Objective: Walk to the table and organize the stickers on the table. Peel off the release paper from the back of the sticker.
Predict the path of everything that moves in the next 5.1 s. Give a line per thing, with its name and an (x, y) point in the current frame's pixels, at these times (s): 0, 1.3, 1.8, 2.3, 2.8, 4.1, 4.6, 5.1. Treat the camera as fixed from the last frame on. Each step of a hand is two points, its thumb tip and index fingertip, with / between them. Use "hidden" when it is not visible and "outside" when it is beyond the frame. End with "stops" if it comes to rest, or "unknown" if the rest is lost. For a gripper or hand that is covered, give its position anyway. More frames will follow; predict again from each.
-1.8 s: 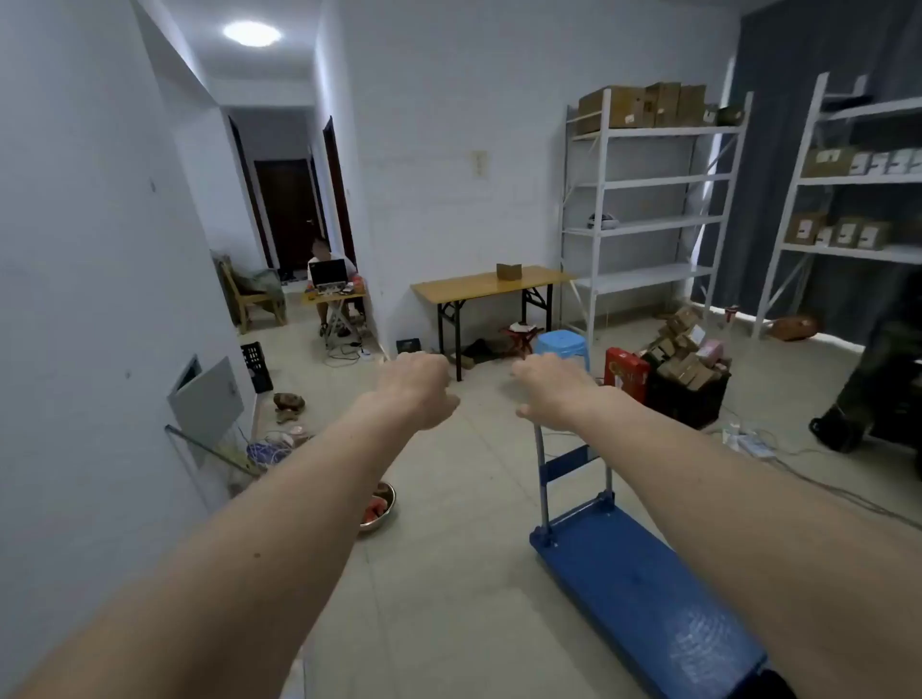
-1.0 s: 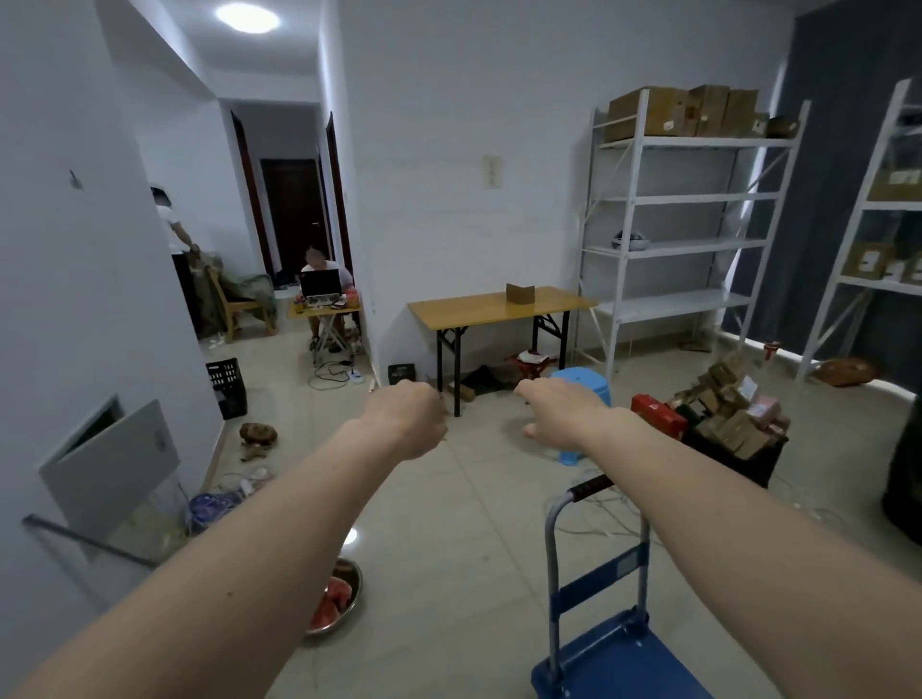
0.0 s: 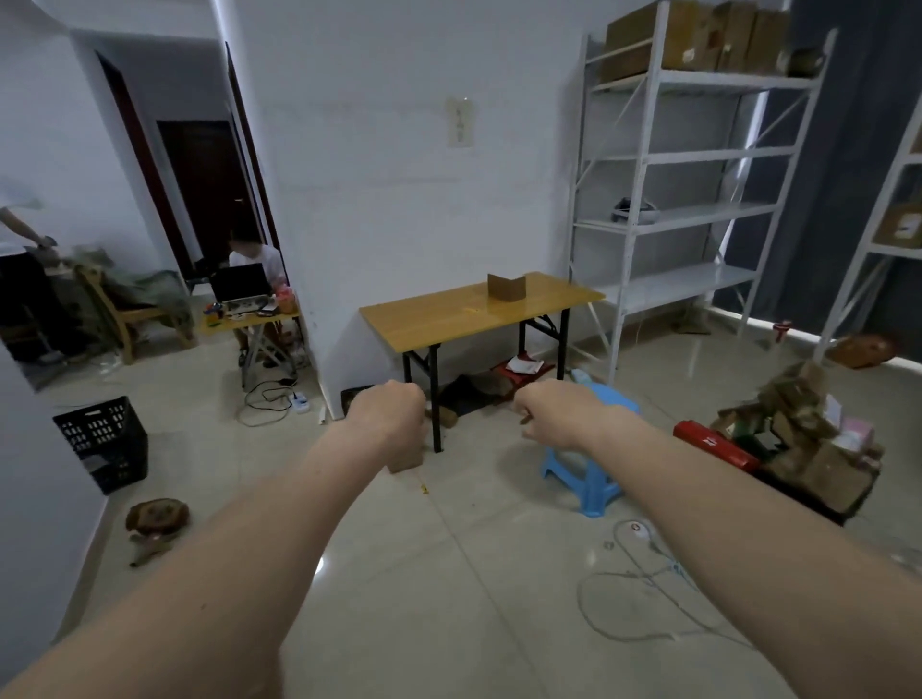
yellow and red fragile sticker: hidden (474, 311) (474, 311) (474, 311) (474, 311) (502, 309) (512, 314) (525, 306)
left hand: (413, 417)/(405, 430) (472, 267)/(469, 260) (488, 262)/(484, 259) (470, 268)/(470, 266) (459, 286)/(463, 285) (494, 314)/(491, 308) (506, 316)/(502, 308) (518, 311)/(520, 306)
right hand: (525, 427)/(528, 418) (507, 269)/(507, 265) (514, 259)/(511, 255) (498, 264)/(493, 263) (482, 284)/(478, 286) (507, 316)/(500, 312) (517, 324)/(510, 315) (524, 306)/(526, 305)

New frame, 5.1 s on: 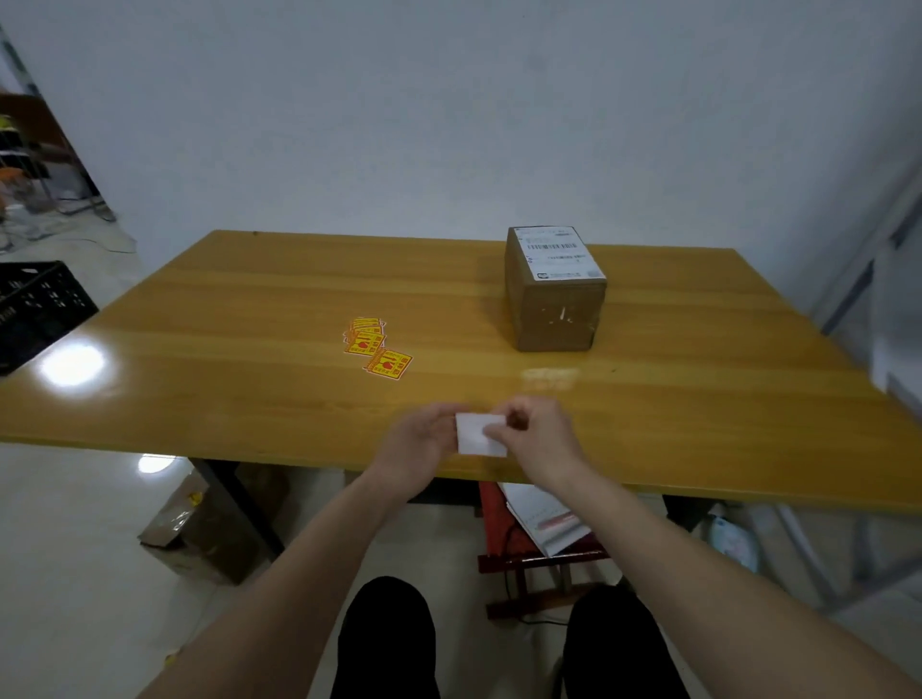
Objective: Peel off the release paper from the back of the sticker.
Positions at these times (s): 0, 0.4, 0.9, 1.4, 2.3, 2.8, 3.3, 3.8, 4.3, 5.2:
yellow and red fragile sticker: (481, 434) (484, 391) (487, 386) (504, 367) (502, 364) (500, 365) (496, 366) (497, 367) (503, 369) (500, 374)
white release paper: (481, 434) (484, 391) hidden hidden hidden hidden hidden hidden hidden hidden
left hand: (441, 441)/(469, 417) (478, 391)/(475, 396) (491, 385)/(490, 363) (494, 373)/(501, 359) (499, 378)/(504, 362) (498, 382)/(502, 369) (494, 386)/(495, 368) (491, 387)/(496, 372) (498, 381)/(506, 375) (500, 392)/(517, 376)
right hand: (484, 424)/(488, 430) (512, 376)/(526, 378) (484, 368)/(494, 390) (501, 371)/(492, 386) (493, 373)/(495, 374) (487, 368)/(488, 377) (497, 370)/(490, 384) (494, 367)/(490, 390) (495, 357)/(491, 380) (493, 368)/(503, 376)

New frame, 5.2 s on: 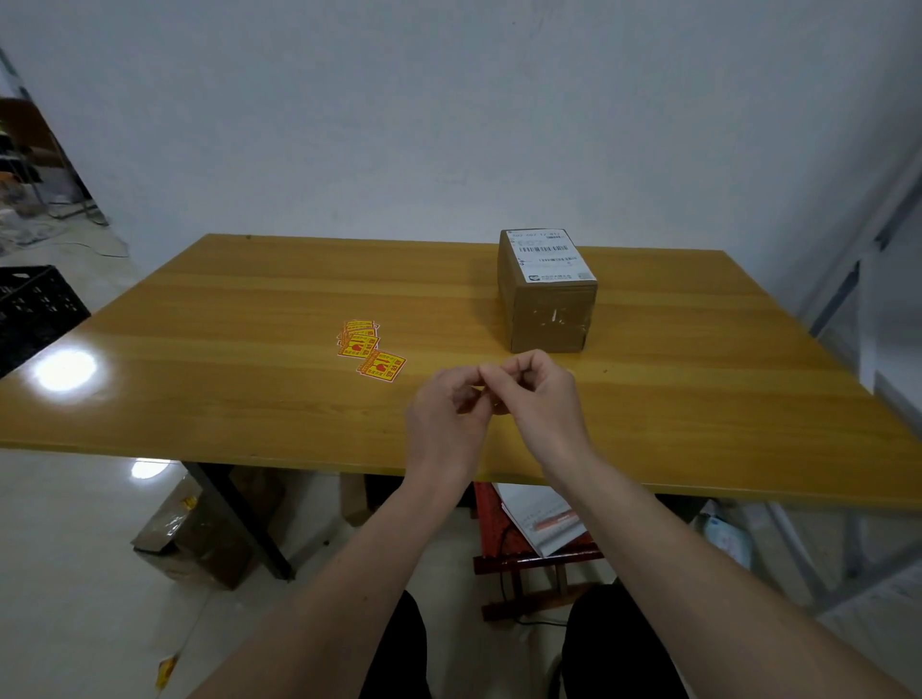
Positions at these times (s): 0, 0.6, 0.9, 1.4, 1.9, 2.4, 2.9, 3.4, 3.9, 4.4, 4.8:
yellow and red fragile sticker: (491, 375) (489, 378) (488, 378) (487, 378) (491, 372) (490, 378) (482, 384) (481, 386) (482, 380) (478, 379) (470, 378)
left hand: (492, 392)/(508, 377) (491, 386)/(504, 371) (493, 383)/(505, 371) (493, 381)/(496, 368) (486, 375)/(491, 370) (483, 377)/(489, 380) (478, 382)/(492, 384) (475, 380)/(486, 384) (470, 382)/(478, 382) (459, 383)/(467, 383) (448, 379)/(455, 378)
right hand: (485, 368)/(495, 377) (488, 374)/(488, 385) (491, 370)/(490, 382) (490, 373)/(487, 384) (490, 377)/(488, 385) (488, 386)/(487, 397) (486, 384)/(488, 390) (484, 381)/(483, 391) (493, 388)/(484, 396) (501, 385)/(490, 398) (503, 380)/(493, 389)

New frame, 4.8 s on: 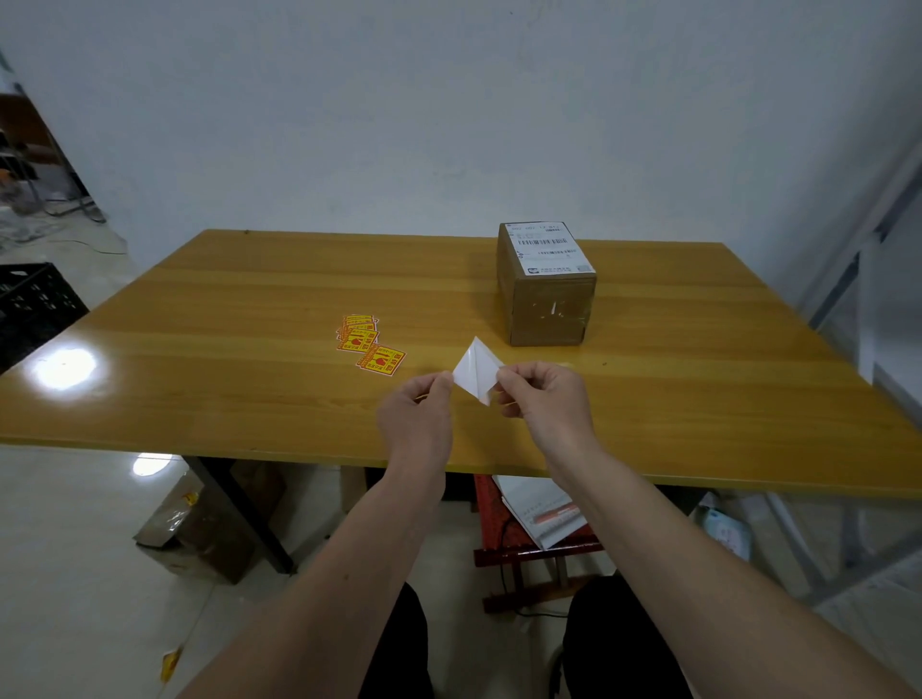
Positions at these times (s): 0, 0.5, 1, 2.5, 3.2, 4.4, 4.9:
yellow and red fragile sticker: (470, 370) (454, 366) (442, 368) (458, 359) (468, 389) (472, 376) (465, 369)
white release paper: (487, 369) (484, 364) (485, 364) hidden (496, 411) stops
left hand: (448, 372)/(454, 371) (429, 369)/(431, 366) (414, 372)/(418, 371) (424, 365)/(429, 365) (444, 371)/(446, 374) (451, 372)/(453, 369) (439, 367)/(445, 366)
right hand: (503, 373)/(492, 381) (506, 369)/(495, 377) (514, 368)/(506, 376) (477, 379)/(478, 391) (477, 376)/(482, 361) (456, 395)/(489, 381) (488, 373)/(492, 382)

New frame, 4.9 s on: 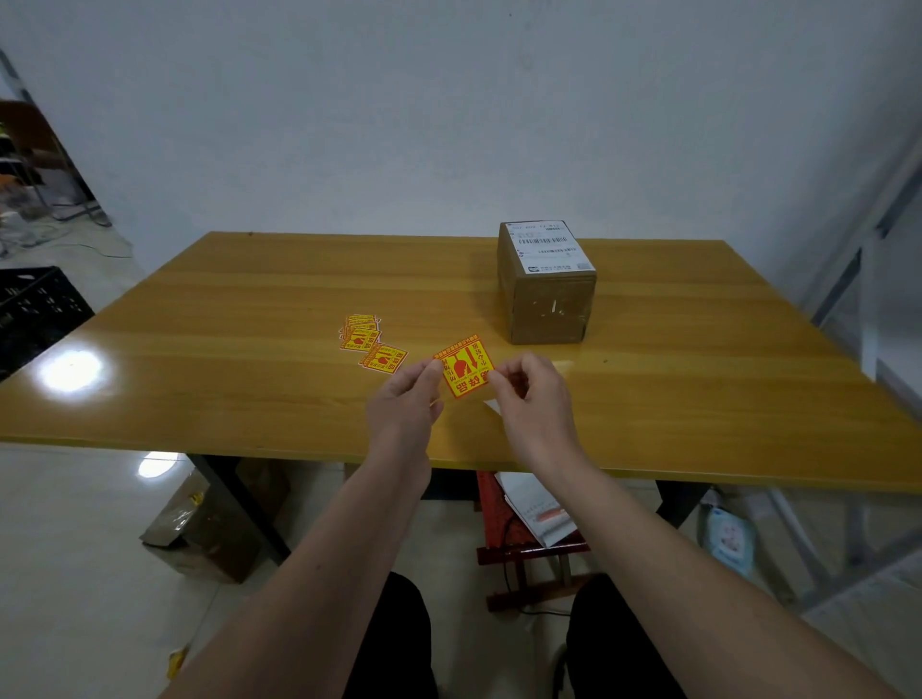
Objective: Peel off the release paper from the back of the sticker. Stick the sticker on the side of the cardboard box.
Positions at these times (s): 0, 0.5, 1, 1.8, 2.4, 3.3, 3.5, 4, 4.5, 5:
yellow and red fragile sticker: (465, 366) (478, 389) (493, 378) (509, 367) (571, 313) (550, 303) stops
left hand: (440, 365)/(445, 363) (480, 399)/(478, 361) (479, 374)/(480, 377) (490, 371)/(492, 369) (513, 312)/(512, 278) (525, 289)/(536, 260) (535, 285)/(536, 259) stops
right hand: (489, 370)/(492, 378) (512, 396)/(506, 391) (498, 386)/(501, 368) (526, 360)/(526, 366) (582, 311)/(588, 310) (563, 300)/(563, 299) (561, 299)/(563, 297) (561, 298)/(562, 296) (568, 293)/(560, 300) (586, 289)/(597, 285)

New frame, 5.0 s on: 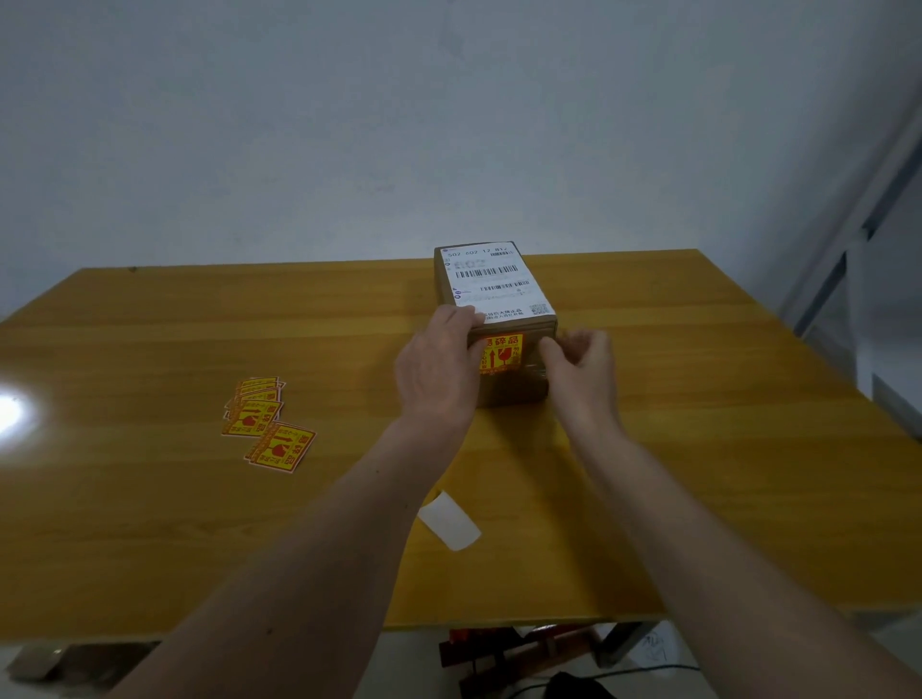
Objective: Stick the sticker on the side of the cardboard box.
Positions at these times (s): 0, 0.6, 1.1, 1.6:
left hand: (481, 335)/(476, 307) (480, 349)/(477, 307) (481, 364)/(478, 312) (490, 367)/(478, 315)
right hand: (546, 339)/(559, 331) (513, 333)/(525, 299) (495, 355)/(525, 305) (508, 368)/(528, 305)

